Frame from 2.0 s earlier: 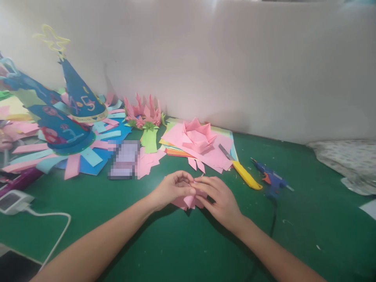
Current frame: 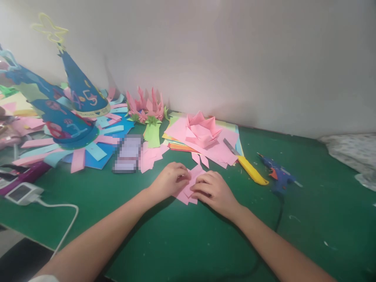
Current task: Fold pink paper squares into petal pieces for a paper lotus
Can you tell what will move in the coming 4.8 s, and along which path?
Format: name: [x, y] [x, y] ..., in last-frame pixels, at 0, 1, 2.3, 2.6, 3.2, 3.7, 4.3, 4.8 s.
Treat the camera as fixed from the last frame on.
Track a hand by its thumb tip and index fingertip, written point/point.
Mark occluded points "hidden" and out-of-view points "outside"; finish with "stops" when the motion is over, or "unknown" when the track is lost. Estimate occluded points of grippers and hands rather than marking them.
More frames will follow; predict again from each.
left hand: [188, 180]/[192, 182] [183, 182]/[185, 186] [185, 186]/[187, 184] [184, 185]/[187, 183] [182, 184]/[186, 183] [184, 185]/[187, 183] [183, 185]/[187, 185] [183, 185]/[187, 193]
right hand: [192, 195]/[192, 192] [190, 187]/[196, 192] [193, 192]/[189, 192] [193, 192]/[189, 191] [193, 192]/[189, 192] [193, 194]/[188, 191] [197, 184]/[190, 182] [201, 179]/[195, 177]

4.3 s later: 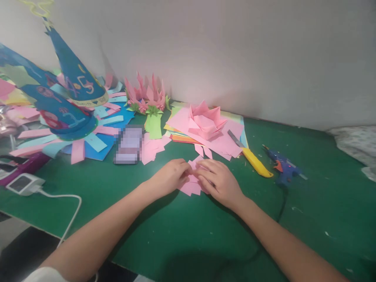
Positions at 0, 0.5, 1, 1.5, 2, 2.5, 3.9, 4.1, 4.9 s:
partly folded pink paper: [193, 178] [196, 179] [199, 183] stops
left hand: [186, 176]/[190, 177] [187, 176]/[190, 185] [190, 180]/[190, 186] [189, 177]/[190, 184] [191, 177]/[192, 184] [190, 177]/[190, 184] [195, 175]/[191, 172] [194, 175]/[192, 174] [193, 171]/[191, 173]
right hand: [201, 176]/[194, 174] [205, 171]/[198, 168] [204, 171]/[199, 163] [201, 171]/[198, 172] [202, 176]/[197, 177] [204, 179]/[197, 180] stops

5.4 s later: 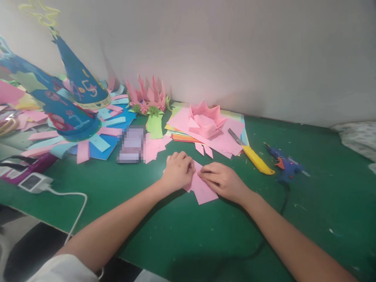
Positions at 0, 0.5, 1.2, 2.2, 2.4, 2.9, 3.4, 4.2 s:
left hand: [191, 167]/[191, 169] [192, 168]/[191, 167] [193, 168]/[189, 167] [194, 171]/[192, 175] [195, 170]/[193, 173] [195, 172]/[192, 172] [198, 177]/[190, 172] [195, 171]/[195, 173]
right hand: [204, 178]/[197, 180] [205, 178]/[197, 179] [205, 178]/[197, 178] [205, 177]/[198, 180] [206, 174]/[199, 175] [212, 175]/[209, 180] [201, 173]/[204, 176] [202, 172]/[199, 175]

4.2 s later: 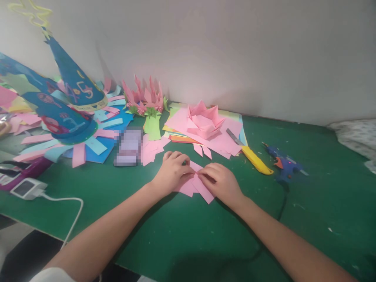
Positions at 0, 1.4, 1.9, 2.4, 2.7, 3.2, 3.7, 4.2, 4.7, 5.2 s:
partly folded pink paper: [193, 181] [193, 181] [193, 181] [194, 181] [194, 181] [193, 182] [195, 181] [189, 183] [189, 185] [189, 188]
left hand: [194, 173]/[194, 174] [193, 172]/[191, 174] [192, 171]/[190, 175] [193, 172]/[193, 174] [192, 171]/[192, 174] [193, 172]/[192, 177] [194, 172]/[192, 176] [196, 178]/[189, 175] [192, 171]/[191, 175] [194, 179]/[196, 184]
right hand: [201, 174]/[198, 176] [201, 178]/[196, 177] [202, 178]/[196, 177] [202, 178]/[198, 179] [202, 178]/[198, 179] [201, 180]/[198, 179] [208, 177]/[213, 188] [201, 187]/[198, 176] [206, 180]/[195, 177] [205, 178]/[198, 182]

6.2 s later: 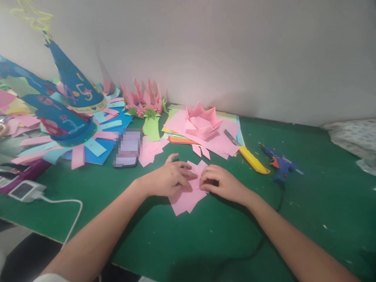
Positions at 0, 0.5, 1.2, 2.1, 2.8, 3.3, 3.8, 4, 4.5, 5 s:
left hand: [182, 181]/[190, 196] [196, 182]/[197, 184] [194, 183]/[196, 182] [194, 185]/[197, 180] [194, 185]/[196, 187] [199, 189]/[200, 193] [202, 188]/[205, 189] [202, 185]/[202, 187] [205, 188]/[206, 187] [205, 191]/[210, 185]
right hand: [200, 186]/[203, 190] [201, 182]/[204, 188] [199, 179]/[204, 182] [202, 179]/[202, 179] [215, 174]/[210, 180] [213, 166]/[208, 166] [209, 168]/[207, 162] [207, 170]/[206, 171] [207, 165]/[205, 156] [205, 165]/[201, 167]

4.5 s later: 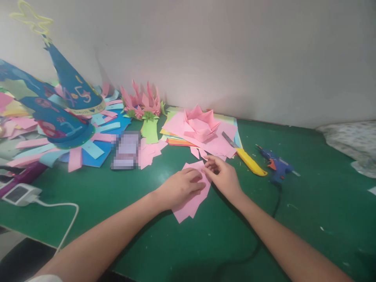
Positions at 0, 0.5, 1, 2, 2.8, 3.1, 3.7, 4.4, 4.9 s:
right hand: [205, 167]/[203, 158] [203, 167]/[198, 169] [203, 169]/[198, 171] [202, 170]/[198, 171] [205, 172]/[197, 174] [204, 173]/[198, 176] [204, 174]/[196, 172] [215, 171]/[205, 172] [214, 172]/[205, 173]

